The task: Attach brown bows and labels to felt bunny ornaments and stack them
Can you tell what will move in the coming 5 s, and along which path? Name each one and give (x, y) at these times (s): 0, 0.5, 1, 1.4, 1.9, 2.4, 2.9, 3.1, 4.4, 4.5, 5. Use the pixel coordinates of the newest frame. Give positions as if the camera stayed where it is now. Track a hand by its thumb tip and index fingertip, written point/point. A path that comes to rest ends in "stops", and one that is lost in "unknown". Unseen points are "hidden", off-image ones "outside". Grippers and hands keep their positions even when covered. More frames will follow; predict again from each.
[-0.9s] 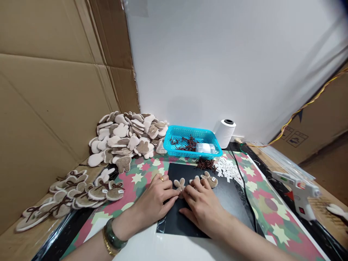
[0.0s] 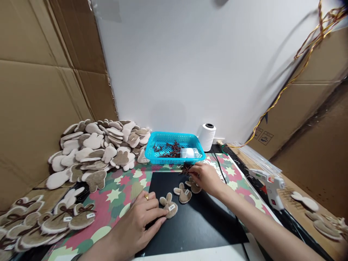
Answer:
brown ribbon bow: (188, 171) (183, 169) (179, 168) (170, 183) (170, 192) (170, 197) (170, 206) (171, 205) (168, 202) stops
left hand: (161, 213)/(171, 216) (158, 205)/(162, 213) (160, 204)/(162, 213) (162, 188)/(167, 181) (170, 192)/(170, 193) (170, 199)/(169, 192) (170, 206)/(165, 205) (169, 204)/(163, 197) (160, 203)/(170, 186) (161, 204)/(171, 187) (162, 206)/(168, 203)
right hand: (194, 172)/(190, 175) (187, 170)/(182, 171) (180, 169)/(178, 172) (174, 182)/(176, 184) (177, 194)/(175, 188) (169, 201)/(172, 185) (168, 214)/(174, 207) (168, 212)/(174, 207) (176, 203)/(172, 209) (176, 202)/(172, 208) (172, 204)/(170, 211)

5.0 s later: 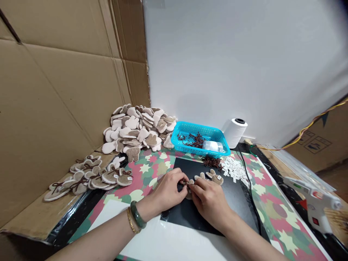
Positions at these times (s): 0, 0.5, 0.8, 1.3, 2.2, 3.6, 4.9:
brown ribbon bow: (187, 183) (186, 186) (186, 187) (189, 188) (188, 186) (186, 188) (188, 191)
left hand: (183, 187)/(188, 186) (180, 188)/(187, 187) (180, 187)/(186, 188) (189, 189)/(190, 188) (181, 191)/(185, 185) (181, 190)/(185, 189) (183, 193)/(186, 192)
right hand: (193, 188)/(190, 193) (191, 193)/(188, 197) (195, 190)/(191, 194) (195, 193)/(191, 197) (195, 185)/(190, 188) (195, 189)/(193, 191) (196, 199)/(188, 199)

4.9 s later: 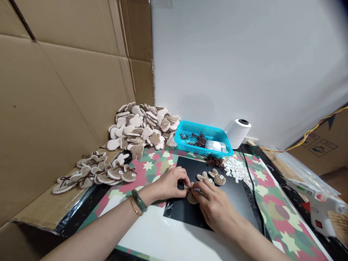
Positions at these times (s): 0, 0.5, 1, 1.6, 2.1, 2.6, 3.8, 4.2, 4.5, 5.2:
brown ribbon bow: hidden hidden hidden (214, 161) (214, 156) (215, 168) (206, 175) stops
left hand: (185, 190)/(188, 190) (186, 190)/(188, 190) (186, 191)/(187, 190) (192, 190)/(189, 187) (192, 175)/(190, 181) (218, 169)/(213, 168) (202, 176)/(203, 177) (201, 177)/(202, 177) (202, 169)/(201, 169) (227, 162)/(225, 162)
right hand: (199, 197)/(191, 197) (206, 201)/(193, 199) (199, 204)/(189, 198) (220, 165)/(214, 166) (217, 155)/(214, 158) (215, 170)/(215, 173) (213, 177)/(208, 177) (208, 181)/(203, 182) (216, 177)/(211, 172) (237, 162)/(236, 165)

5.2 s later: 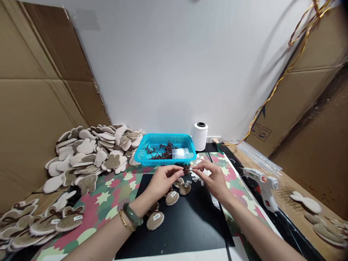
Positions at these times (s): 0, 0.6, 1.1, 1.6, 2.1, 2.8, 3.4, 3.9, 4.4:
brown ribbon bow: (187, 170) (186, 174) (184, 182) stops
left hand: (185, 172)/(185, 172) (186, 176)/(186, 173) (179, 181)/(179, 185) (177, 185)/(178, 188) (178, 184)/(178, 187) (180, 182)/(180, 184) stops
right hand: (194, 169)/(194, 172) (189, 174)/(189, 174) (188, 179)/(188, 183) (187, 182)/(187, 185) (184, 183)/(182, 188) (187, 183)/(187, 186) (189, 185)/(186, 186) (188, 183)/(186, 182) (186, 180)/(185, 185)

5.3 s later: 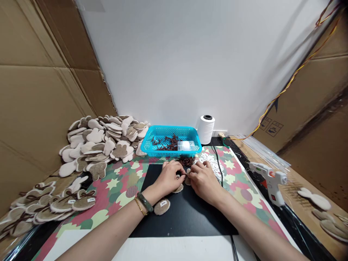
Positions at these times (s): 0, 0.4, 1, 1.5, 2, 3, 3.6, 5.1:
brown felt bunny: (162, 206) (162, 206) (162, 206) (162, 206) (162, 206) (160, 207) (174, 181) (171, 175)
brown felt bunny: (178, 188) (178, 188) (178, 188) (178, 188) (175, 185) (157, 169) (171, 176) (166, 172)
brown felt bunny: (188, 179) (189, 179) (189, 172) (186, 174) (158, 165) (152, 165) (168, 174) (160, 170)
brown ribbon bow: hidden hidden hidden hidden (161, 200) (160, 201) (176, 177) (168, 172)
brown ribbon bow: hidden hidden hidden hidden (174, 181) (156, 164) hidden hidden
brown ribbon bow: (187, 175) (189, 176) (192, 169) (190, 171) (157, 163) hidden hidden hidden
small white label: (164, 203) (164, 203) (164, 203) (164, 203) (164, 203) hidden (177, 183) (173, 177)
left hand: (183, 176)/(185, 177) (184, 176)/(187, 178) (197, 172)/(193, 175) (192, 169)/(190, 174) (161, 161)/(155, 167) (164, 163)/(161, 159) (171, 168)/(175, 162) (174, 172)/(169, 163)
right hand: (190, 176)/(189, 180) (191, 179)/(193, 178) (190, 175)/(194, 171) (187, 177)/(191, 171) (174, 188)/(180, 184) (161, 209)/(169, 199) (176, 186)/(180, 181) (185, 170)/(185, 177)

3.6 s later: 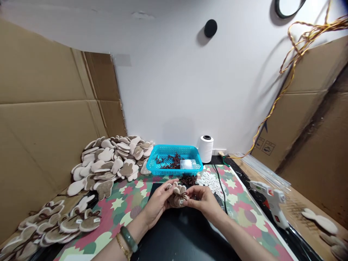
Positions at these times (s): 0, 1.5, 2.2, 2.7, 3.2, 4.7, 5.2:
brown felt bunny: (179, 198) (176, 193) (164, 184) (164, 183) (171, 188) (94, 199) (71, 212)
brown felt bunny: (176, 193) (170, 189) (158, 182) (158, 181) (164, 186) hidden hidden
brown felt bunny: (173, 191) (166, 187) (153, 180) (154, 179) (159, 184) hidden hidden
brown ribbon bow: (180, 194) (173, 189) (162, 180) (162, 180) (169, 183) hidden hidden
small white label: (182, 201) (178, 194) (167, 184) (167, 183) (174, 188) hidden hidden
left hand: (176, 184)/(179, 180) (179, 189)/(174, 181) (168, 179)/(164, 175) (167, 178)/(163, 174) (172, 182)/(170, 178) (111, 204)/(108, 193) (83, 212)/(86, 198)
right hand: (181, 203)/(185, 198) (189, 187)/(189, 195) (208, 174)/(205, 178) unknown

